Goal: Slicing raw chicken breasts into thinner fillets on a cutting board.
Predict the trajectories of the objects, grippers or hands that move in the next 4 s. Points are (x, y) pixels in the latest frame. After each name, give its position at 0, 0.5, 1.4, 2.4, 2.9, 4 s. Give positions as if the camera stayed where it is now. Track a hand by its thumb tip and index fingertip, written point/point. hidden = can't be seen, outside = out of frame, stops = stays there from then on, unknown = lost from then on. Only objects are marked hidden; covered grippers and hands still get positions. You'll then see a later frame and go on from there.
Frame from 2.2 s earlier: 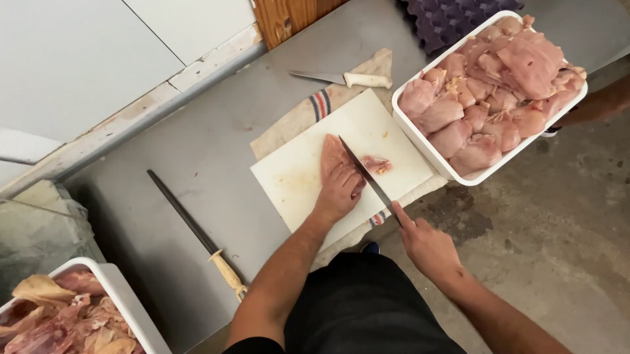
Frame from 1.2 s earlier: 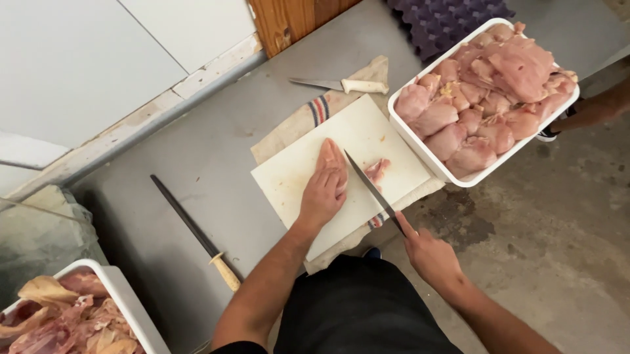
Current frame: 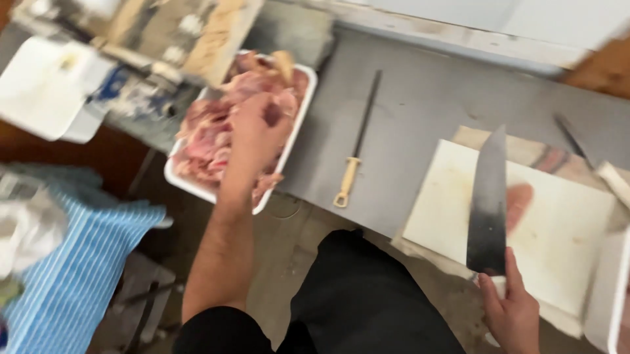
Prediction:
large white-handled chef's knife: (488, 224) (476, 218) outside (540, 344) (541, 284) (522, 243)
raw chicken breast: (515, 206) (515, 206) (539, 235) (542, 244) (534, 237) (523, 217)
left hand: (285, 115)/(284, 112) (267, 94)/(265, 83) (527, 235)/(530, 238) (522, 259)/(552, 220) (518, 243)/(539, 224) (520, 214)/(528, 208)
right hand: (484, 279)/(510, 252) (470, 275)/(495, 246) outside outside (517, 307)/(550, 293) (496, 260)/(532, 256)

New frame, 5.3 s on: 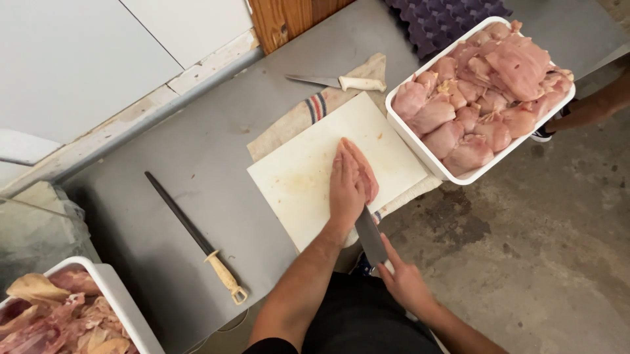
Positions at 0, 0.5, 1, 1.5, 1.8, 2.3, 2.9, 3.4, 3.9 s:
large white-handled chef's knife: (370, 236) (361, 219) (349, 206) (351, 223) (367, 232) (411, 236) (435, 237) (410, 202) (375, 183)
raw chicken breast: (362, 172) (360, 174) (359, 174) (356, 169) (356, 169) (356, 169) (352, 177) (361, 183) (339, 190)
short triangular chicken slice: hidden (327, 166) (327, 167) (322, 167) (281, 153) (278, 172) stops
left hand: (356, 174)/(343, 150) (324, 170)/(324, 165) (321, 170)/(319, 161) (314, 173)/(313, 162) (279, 172)/(279, 141) (318, 177)/(320, 175) (350, 197)/(351, 180) (377, 172)/(365, 161) (331, 213)/(327, 207)
right hand: (378, 266)/(384, 234) (372, 257)/(378, 224) (353, 241)/(362, 211) (355, 272)/(366, 240) (376, 274)/(387, 242) (423, 287)/(433, 252) (451, 285)/(456, 250) (426, 235)/(427, 207) (391, 219)/(391, 191)

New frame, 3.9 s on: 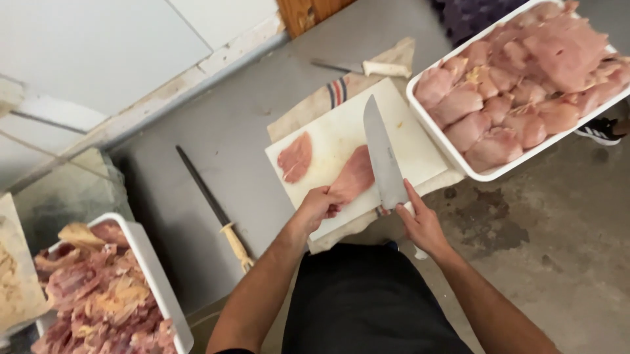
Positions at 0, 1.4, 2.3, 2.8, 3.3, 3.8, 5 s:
large white-handled chef's knife: (387, 171) (383, 159) (373, 217) (386, 242) (390, 231) (349, 206) (393, 258)
raw chicken breast: (353, 176) (365, 171) (368, 164) (369, 166) (356, 176) stops
long thin chicken fillet: hidden hidden hidden hidden (327, 170) (320, 177) (343, 129)
left hand: (343, 198)/(341, 192) (387, 194)/(371, 154) (390, 198)/(372, 155) (377, 181)/(369, 154) (318, 162)/(327, 170) (315, 164)/(312, 159) (347, 114)/(353, 111)
right hand: (399, 209)/(404, 181) (387, 192)/(397, 166) (383, 239)/(384, 209) (408, 264)/(400, 239) (413, 272)/(415, 240) (361, 239)/(366, 211) (406, 311)/(417, 275)

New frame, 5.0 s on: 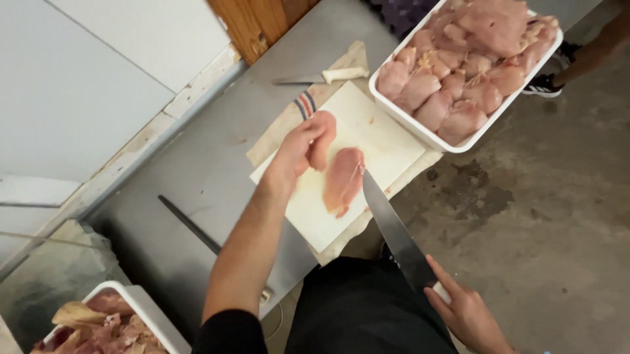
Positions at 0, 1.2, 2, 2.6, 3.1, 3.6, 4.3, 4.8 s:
large white-handled chef's knife: (402, 246) (374, 152) (375, 178) (387, 218) (415, 224) (369, 202) (368, 207) (406, 230)
raw chicken breast: (345, 180) (357, 167) stops
thin chicken fillet: hidden hidden hidden hidden (338, 190) (331, 187) (325, 186) (305, 135)
left hand: (321, 123)/(326, 119) (378, 176)/(352, 153) (388, 178)/(357, 149) (373, 168)/(357, 148) (329, 165)/(335, 167) (319, 175)/(319, 175) (311, 176)/(311, 174) (299, 133)/(305, 134)
right hand: (429, 294)/(429, 256) (382, 183)/(385, 156) (387, 208)/(387, 179) (408, 243)/(401, 213) (446, 257)/(438, 225) (391, 234)/(386, 202) (394, 243)/(386, 209) (435, 269)/(431, 231)

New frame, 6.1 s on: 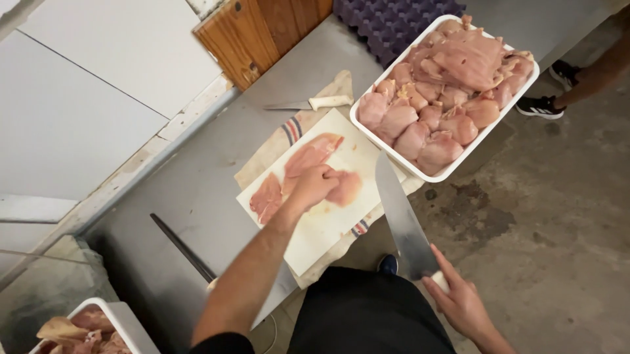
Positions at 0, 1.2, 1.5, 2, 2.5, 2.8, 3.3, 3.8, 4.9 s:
large white-handled chef's knife: (408, 234) (363, 219) (361, 226) (360, 239) (375, 269) (380, 250) (401, 247) (410, 249) hidden
raw chicken breast: (342, 187) (347, 188) (350, 191) (352, 187) (354, 187) (350, 186) (346, 188) (324, 143) (335, 142)
long thin chicken fillet: (311, 157) (311, 157) (311, 157) (311, 157) (311, 157) (311, 157) (311, 157) hidden (334, 143)
thin chicken fillet: (311, 154) (311, 154) (311, 154) (311, 154) (311, 154) (311, 154) (311, 154) hidden (334, 143)
left hand: (334, 180)/(334, 184) (365, 207)/(343, 174) (365, 211)/(342, 174) (365, 211)/(340, 174) (346, 200)/(341, 174) (326, 186)/(326, 190) (348, 198)/(350, 203) (326, 151)/(332, 143) (338, 146)/(335, 139)
right hand: (427, 279)/(432, 244) (369, 251)/(378, 225) (363, 260)/(375, 233) (369, 275)/(375, 244) (396, 304)/(396, 273) (395, 286)/(398, 255) (414, 283)/(419, 252) (425, 289)/(430, 257) unknown

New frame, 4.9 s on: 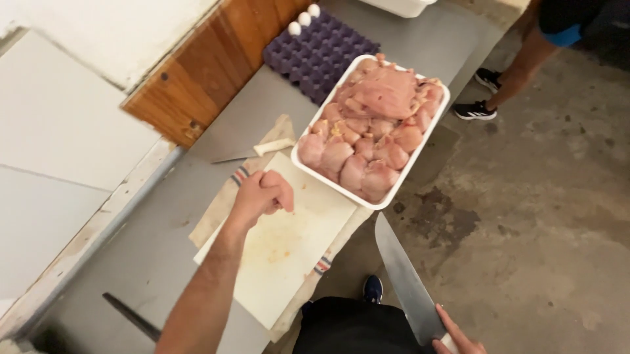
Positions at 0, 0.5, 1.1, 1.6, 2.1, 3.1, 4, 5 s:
large white-handled chef's knife: hidden hidden (423, 268) (352, 264) (360, 279) (315, 273) (286, 275) (374, 324)
raw chicken breast: (277, 190) (394, 87) stops
short triangular chicken slice: (221, 253) (221, 253) (222, 253) (222, 253) (218, 261) (266, 252) (263, 254) (257, 264)
long thin chicken fillet: (277, 190) (379, 73) (358, 93) stops
thin chicken fillet: (277, 190) (383, 77) (362, 92) stops
left hand: (278, 194)/(276, 187) (384, 66)/(377, 55) (284, 145)/(273, 135) (222, 251)/(216, 250) (228, 256)/(230, 254) (270, 243)/(271, 230) (267, 247)/(267, 235) (279, 243)/(274, 242)

